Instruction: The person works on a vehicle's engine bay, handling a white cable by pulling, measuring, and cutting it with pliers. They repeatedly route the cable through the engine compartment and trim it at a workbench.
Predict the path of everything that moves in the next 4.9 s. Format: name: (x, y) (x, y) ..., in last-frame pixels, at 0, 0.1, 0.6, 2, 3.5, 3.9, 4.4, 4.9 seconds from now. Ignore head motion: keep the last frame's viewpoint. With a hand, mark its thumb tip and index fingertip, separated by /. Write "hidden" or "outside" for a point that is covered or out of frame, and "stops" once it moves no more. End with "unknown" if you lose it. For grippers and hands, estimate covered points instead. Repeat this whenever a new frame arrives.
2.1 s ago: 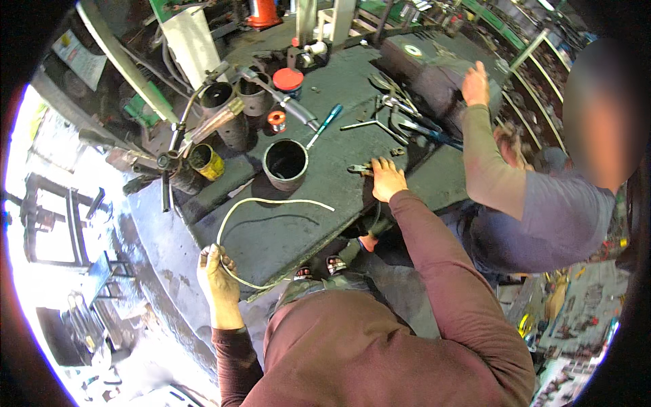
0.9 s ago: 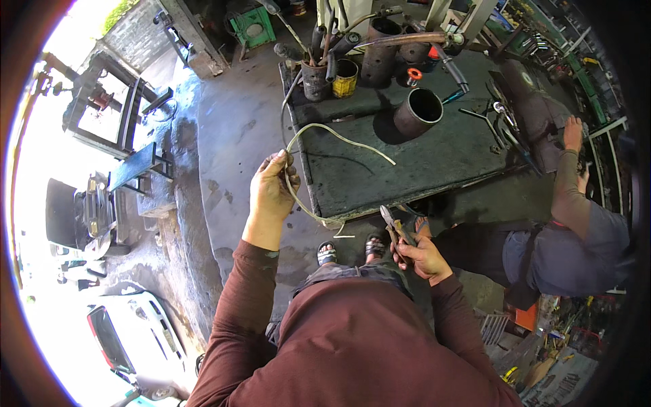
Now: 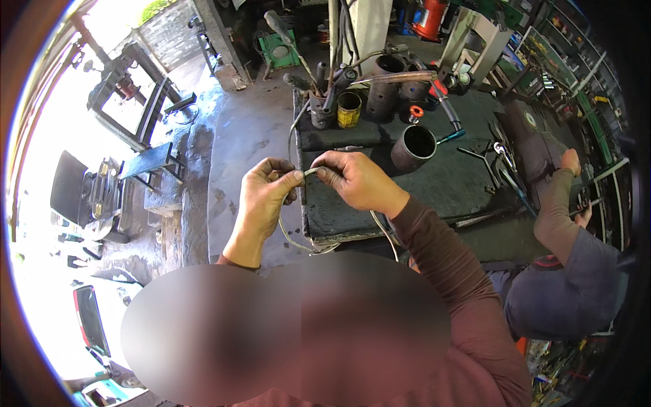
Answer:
white cable: (309, 172) (305, 166) (297, 134) (284, 109) (224, 167) (182, 206) (224, 237) (219, 219)
left hand: (301, 175)/(295, 170) (295, 169)/(295, 169) (279, 142)/(285, 150) (264, 101)/(270, 112) (172, 115)/(179, 129) (130, 167)/(143, 178) (186, 142)/(207, 156) (162, 170)/(160, 174)
right hand: (318, 174)/(317, 165) (314, 168)/(313, 162) (317, 138)/(316, 131) (318, 133)/(307, 138) (305, 177)/(307, 166) (345, 197)/(341, 204) (302, 210)/(294, 188) (317, 199)/(321, 204)

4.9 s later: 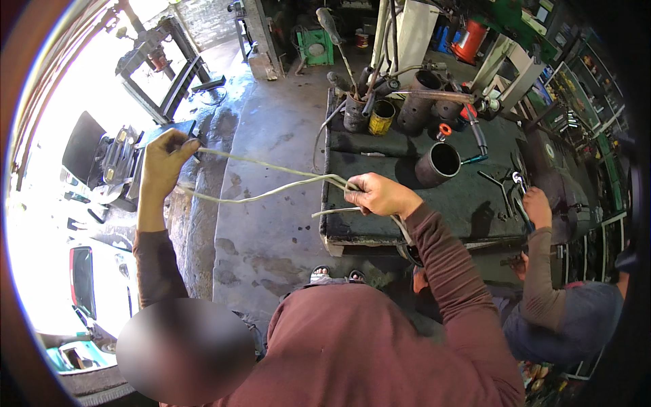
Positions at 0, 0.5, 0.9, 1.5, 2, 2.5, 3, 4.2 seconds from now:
white cable: (244, 199) (255, 175) (328, 199) (335, 192) (335, 239) (349, 240) (364, 200) (391, 220)
left hand: (196, 140)/(192, 143) (173, 176)/(177, 185) (315, 207)/(309, 190) (320, 205)/(332, 220) (334, 196)/(345, 195) (350, 208)/(357, 203) (343, 231)/(344, 236) (312, 267)/(304, 268)
right hand: (344, 198)/(346, 203) (369, 188)/(367, 184) (339, 199)/(337, 190) (388, 198)/(383, 180) (348, 195)/(345, 201) (357, 186)/(342, 186) (435, 131)/(424, 140) (517, 127)/(503, 135)

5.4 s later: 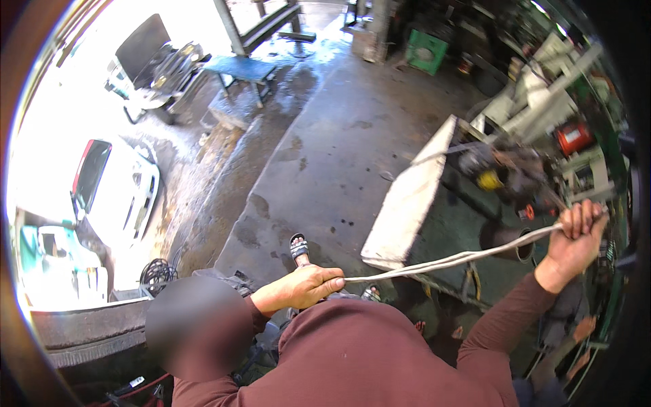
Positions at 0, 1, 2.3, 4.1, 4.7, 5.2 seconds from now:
white cable: (453, 259) (196, 91) (163, 91) (202, 45) (199, 39) (207, 44)
left hand: (341, 284)/(336, 282) (170, 151)/(174, 155) (134, 116)/(136, 113) (189, 49)/(188, 50) (156, 63)/(154, 68) (170, 64)/(166, 67)
right hand: (604, 213)/(594, 218) (241, 21)/(234, 27) (195, 66)/(192, 67) (218, 39)/(218, 39) (237, 15)/(236, 15) (231, 24)/(231, 24)

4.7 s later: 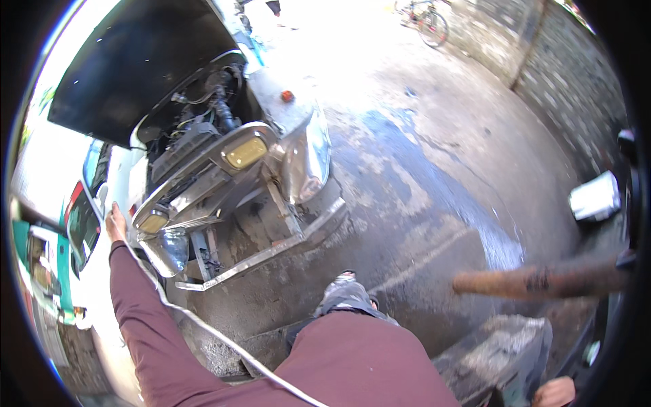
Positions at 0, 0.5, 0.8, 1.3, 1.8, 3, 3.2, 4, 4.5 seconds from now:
white cable: (239, 349) (313, 232) (338, 166) (364, 83) (286, 47) (294, 70) (298, 75) (273, 81) (256, 80)
left hand: (123, 198)/(125, 205) (188, 177)/(177, 182) (182, 179)/(171, 189) (240, 223)/(235, 232) (269, 75)/(271, 71) (262, 71)/(252, 71) (260, 74)/(255, 79) (251, 124)/(254, 117) (248, 122)/(249, 121)
right hand: (515, 382)/(512, 382) (448, 171)/(446, 170) (462, 94)/(461, 94) (432, 30)/(431, 31) (347, 2)/outside (316, 56)/(316, 58) (319, 55)/(319, 57) (281, 56)/(280, 59) (250, 52)/(251, 55)

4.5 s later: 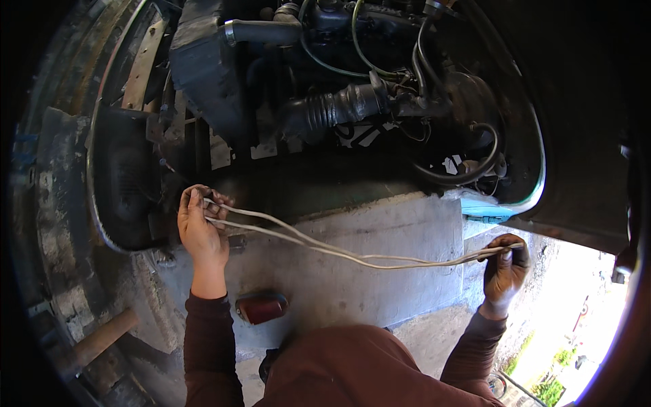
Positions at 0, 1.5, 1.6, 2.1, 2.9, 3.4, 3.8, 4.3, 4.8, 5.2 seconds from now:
white cable: (341, 252) (352, 177) (353, 178) (359, 176) (323, 182) (270, 195) (304, 199) (300, 207) stops
left hand: (194, 189)/(204, 190) (418, 238)/(414, 239) (417, 239)/(413, 238) (382, 237)/(385, 235) (262, 113)/(284, 114) (149, 117)/(163, 111) (243, 137)/(257, 142) (241, 143)/(255, 148) (241, 147)/(254, 150) (246, 147)/(256, 151)
right hand: (506, 249)/(500, 241) (440, 207)/(448, 189) (439, 207)/(444, 193) (421, 216)/(393, 204) (325, 234)/(315, 197) (377, 257)/(369, 245) (401, 260)/(415, 237) (403, 264)/(418, 244) (399, 262)/(415, 243) (398, 262)/(414, 243)

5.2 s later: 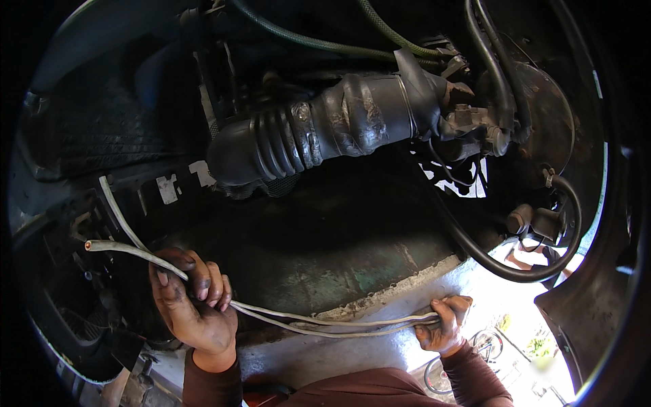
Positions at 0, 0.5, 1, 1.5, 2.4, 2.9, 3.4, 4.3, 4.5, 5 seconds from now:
white cable: (285, 319) (288, 320) (286, 320) (314, 328) (286, 320) (282, 312) (275, 309) (293, 321) (292, 321) (298, 321)
left hand: (165, 277)/(186, 263) (154, 271)/(170, 249) (150, 268)/(170, 247) (141, 267)/(166, 255) (157, 253)/(181, 242) (163, 241)/(181, 247) (159, 234)/(173, 224) (164, 248)/(190, 245) (171, 254)/(197, 250) (173, 252)/(197, 251)
right hand: (412, 326)/(432, 305) (406, 328)/(425, 304) (406, 327)/(425, 303) (404, 326)/(422, 301) (404, 324)/(421, 301) (403, 319)/(421, 296) (403, 319)/(420, 295) (407, 317)/(426, 298) stops

